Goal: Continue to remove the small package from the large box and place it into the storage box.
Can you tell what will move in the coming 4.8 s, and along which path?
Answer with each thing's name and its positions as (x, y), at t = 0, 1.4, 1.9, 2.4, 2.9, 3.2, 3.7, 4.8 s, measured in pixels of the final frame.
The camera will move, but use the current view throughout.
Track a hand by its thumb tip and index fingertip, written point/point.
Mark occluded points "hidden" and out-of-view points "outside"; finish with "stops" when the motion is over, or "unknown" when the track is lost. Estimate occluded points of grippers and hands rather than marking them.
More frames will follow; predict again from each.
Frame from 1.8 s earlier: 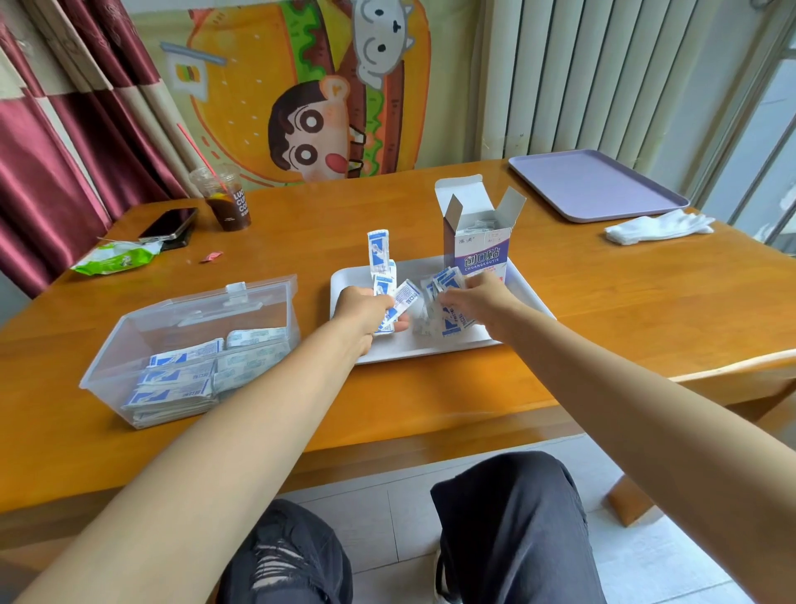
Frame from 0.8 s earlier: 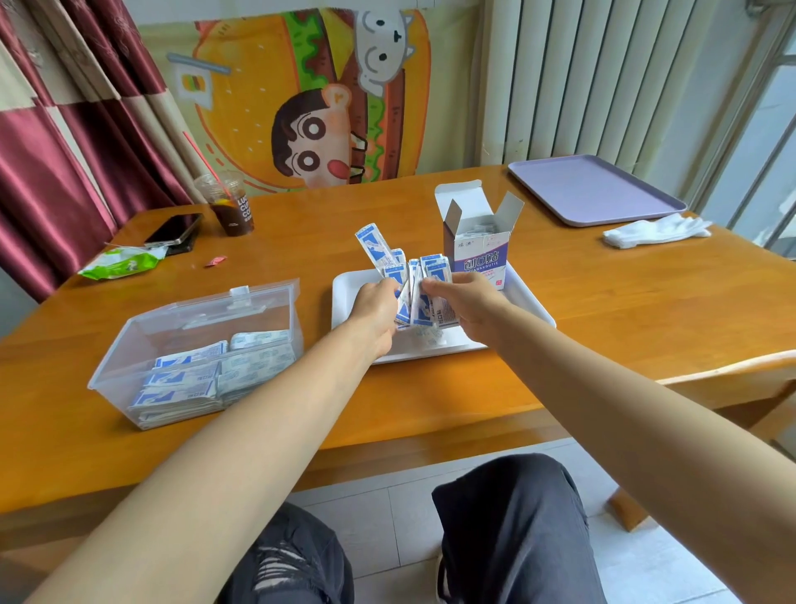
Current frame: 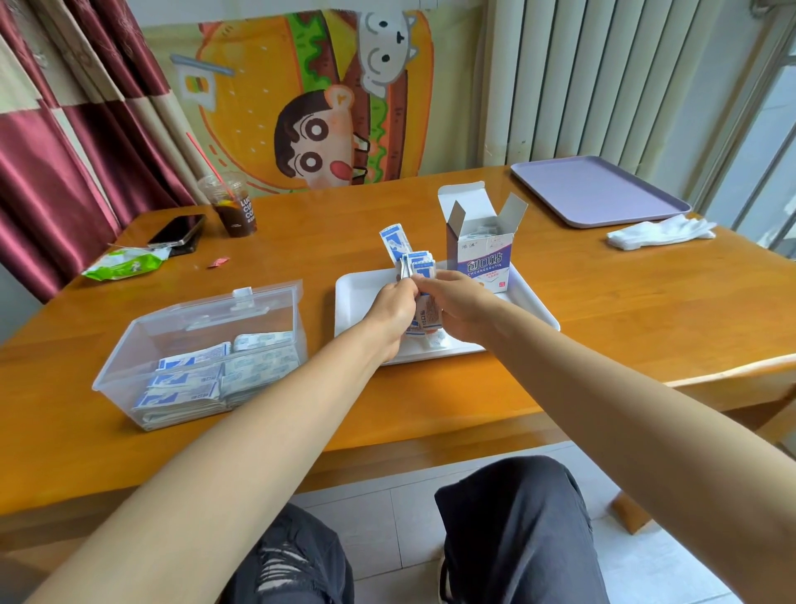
stack of blue and white bandage packets: (418, 280) (385, 325) (400, 324) (401, 323) (402, 335) (401, 328) (403, 327) (403, 317)
left hand: (411, 286)/(429, 279) (376, 329)/(375, 320) (368, 329)/(383, 322) (379, 337)/(386, 325) (377, 339)/(389, 331) (375, 337)/(384, 335) (374, 340)/(386, 338) (385, 320)/(395, 314)
right hand: (410, 277)/(401, 283) (380, 338)/(383, 307) (407, 332)/(404, 321) (403, 329)/(405, 317) (405, 316)/(413, 320) (410, 306)/(420, 313) (416, 318)/(424, 308) (422, 300)/(427, 294)

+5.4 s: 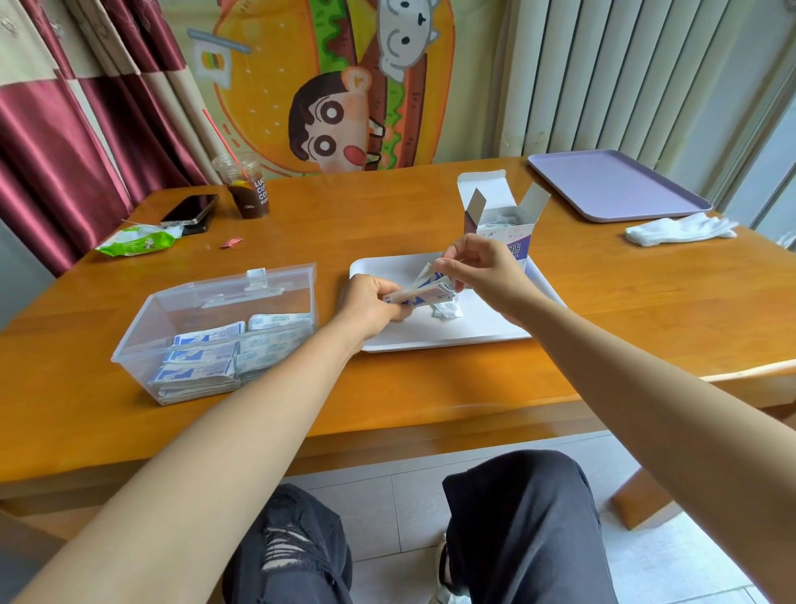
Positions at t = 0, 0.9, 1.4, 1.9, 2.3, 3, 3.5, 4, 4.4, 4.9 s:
stack of blue and white bandage packets: (422, 290) (419, 289) (410, 286) (418, 295) (414, 308) (410, 308) (358, 263) (262, 308) (281, 307) (278, 337)
left hand: (410, 315)/(415, 301) (404, 315)/(407, 312) (386, 308)/(397, 307) (389, 306)/(396, 308) (391, 313)/(395, 292) (375, 308)/(387, 303) (334, 251)/(340, 268) (250, 299)/(233, 319) (265, 318)/(275, 325) (263, 321)/(278, 325)
right hand: (436, 265)/(444, 268) (434, 268)/(435, 283) (480, 262)/(473, 272) (424, 294)/(424, 278) (421, 309)/(420, 303) (422, 307)/(422, 305) (364, 262)/(362, 273) (272, 291)/(278, 295) (285, 296)/(290, 298) (288, 296)/(289, 299)

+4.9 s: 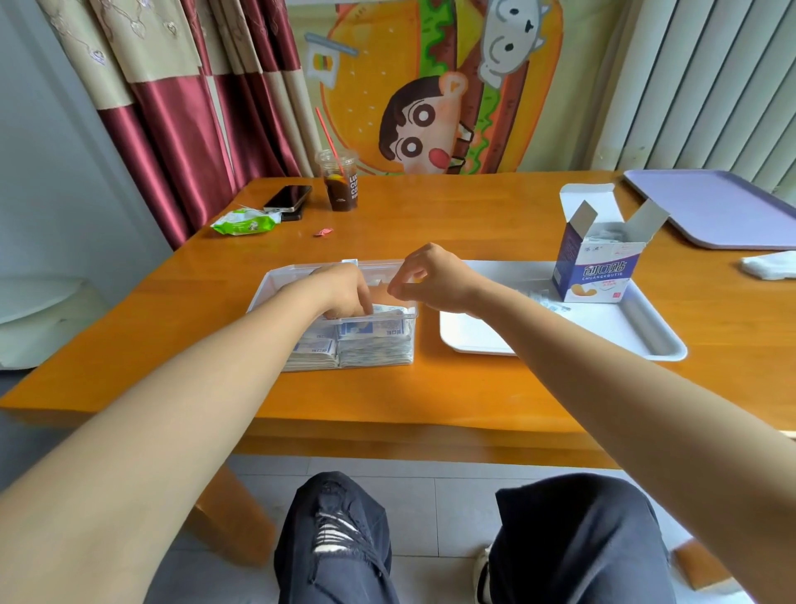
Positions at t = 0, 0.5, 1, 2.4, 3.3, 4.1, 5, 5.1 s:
clear plastic storage box with lid: (346, 326) (346, 326) (332, 325) (336, 326) (323, 316) stops
stack of blue and white bandage packets: (373, 325) (351, 299) (322, 305) (303, 339) (301, 333) stops
bunch of pale translucent bandage packets: (545, 300) (545, 300) (545, 300) (545, 300) (545, 300) (548, 317) stops
left hand: (362, 309)/(373, 314) (348, 291)/(354, 289) (267, 280)/(260, 285) (265, 295)/(262, 295) (513, 291)/(517, 290) (525, 305)/(548, 303) (529, 322)/(517, 304) (530, 322)/(520, 306)
right hand: (390, 288)/(389, 290) (374, 280)/(368, 274) (341, 302)/(337, 303) (265, 292)/(291, 356) (551, 295)/(538, 295) (566, 321)/(568, 316) (542, 324)/(542, 316) (540, 332)/(541, 312)

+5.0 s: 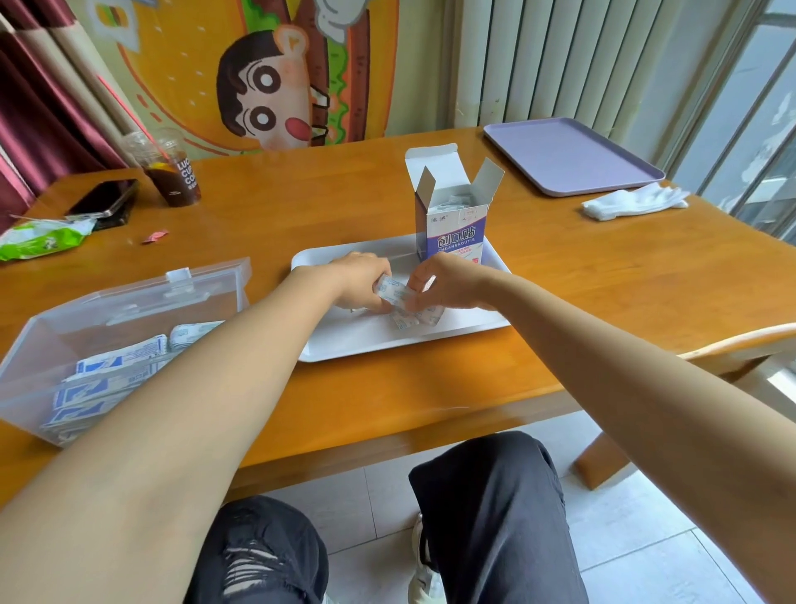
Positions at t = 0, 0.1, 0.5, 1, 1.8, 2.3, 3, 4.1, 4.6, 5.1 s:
clear plastic storage box with lid: (124, 355) (124, 355) (124, 355) (124, 355) (124, 355) (124, 355) (124, 355) (124, 355) (124, 355) (157, 352)
bunch of pale translucent bandage packets: (403, 298) (403, 299) (401, 279) (404, 279) (386, 292) (373, 311) (377, 312) (190, 346) stops
left hand: (394, 306)/(381, 288) (394, 306)/(384, 290) (384, 305)/(395, 260) (387, 304)/(380, 293) (364, 298)/(367, 291) (362, 304)/(371, 299) (362, 314)/(363, 309) (185, 347)/(195, 341) (205, 341)/(188, 359) (45, 338)/(39, 348)
right hand: (403, 308)/(405, 297) (403, 316)/(404, 293) (414, 282)/(431, 287) (420, 269)/(429, 277) (403, 304)/(410, 280) (385, 322)/(392, 307) (394, 310)/(396, 306) (207, 318)/(206, 315) (216, 302)/(206, 307) (237, 268)/(238, 284)

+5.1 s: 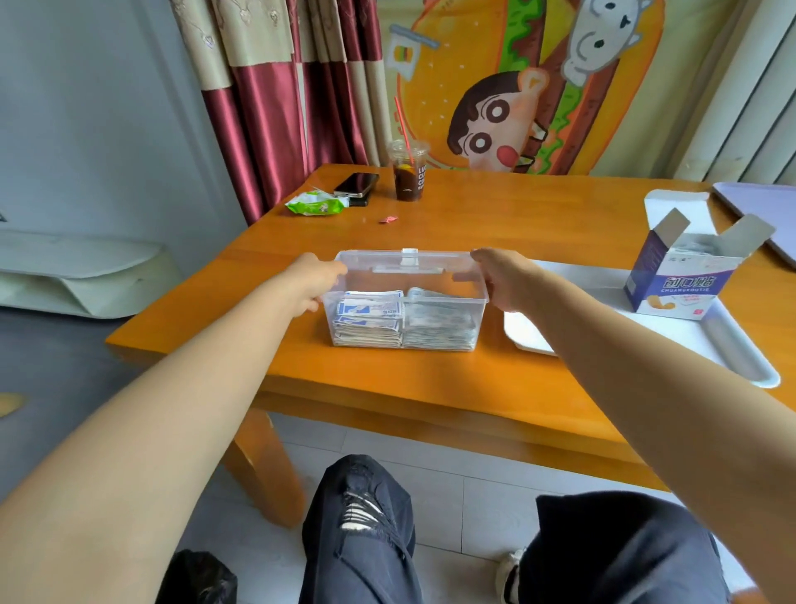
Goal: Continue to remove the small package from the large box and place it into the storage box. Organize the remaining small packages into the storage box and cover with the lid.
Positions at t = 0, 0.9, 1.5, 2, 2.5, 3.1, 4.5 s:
clear plastic storage box with lid: (405, 301) (412, 298) (415, 293) (416, 277) (415, 267) stops
left hand: (345, 268)/(330, 275) (365, 257)/(347, 270) (367, 255)/(354, 272) (376, 248)/(360, 263) (381, 247)/(349, 221) (556, 300)/(556, 287) (429, 250)/(425, 279)
right hand: (470, 256)/(462, 270) (494, 248)/(469, 235) (416, 282)/(420, 256) (411, 281)/(417, 240) (414, 272)/(421, 233) (623, 272)/(626, 253) (464, 277)/(463, 246)

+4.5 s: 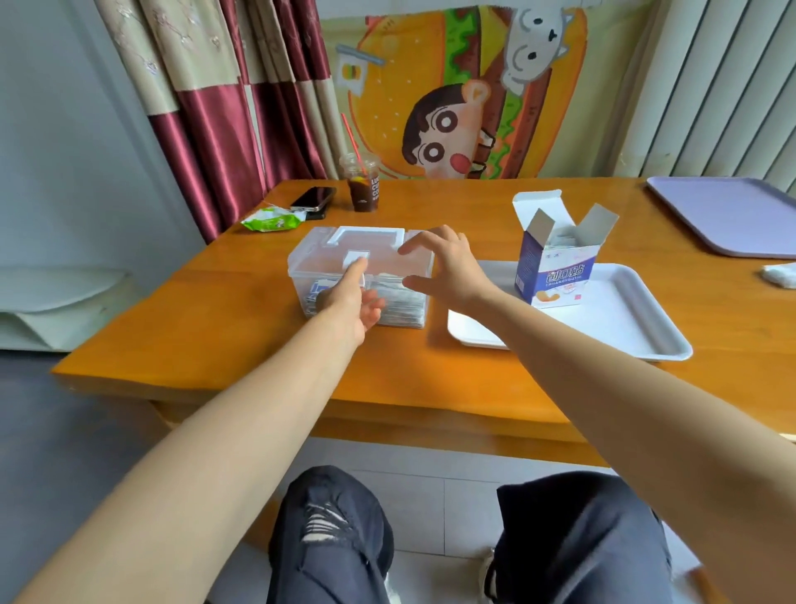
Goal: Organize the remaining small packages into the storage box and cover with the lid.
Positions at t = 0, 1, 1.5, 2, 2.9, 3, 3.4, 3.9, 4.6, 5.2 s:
clear plastic storage box with lid: (363, 276) (364, 271) (359, 264) (347, 291) stops
purple and white cardboard bandage box: (557, 265) (557, 265) (557, 265) (557, 265) (529, 263) (521, 256) (528, 248) (517, 216) (478, 205) (521, 232)
pile of white and blue bandage packets: hidden hidden hidden hidden hidden hidden hidden (590, 273) (573, 288) (573, 288)
left hand: (370, 256)/(371, 284) (389, 273)/(377, 288) (396, 273)/(374, 293) (400, 255)/(384, 254) (512, 306)/(480, 267) (526, 295)/(474, 254) (523, 267)/(488, 255) (511, 224)/(461, 217) (449, 207)/(447, 221) (483, 255)/(505, 263)
right hand: (407, 280)/(404, 250) (416, 189)/(429, 202) (409, 227)/(423, 216) (460, 229)/(455, 229) (531, 245)/(543, 251) (541, 230)/(545, 250) (573, 252)/(568, 259) (554, 288)/(556, 272) (537, 294)/(536, 286) (567, 245)/(558, 258)

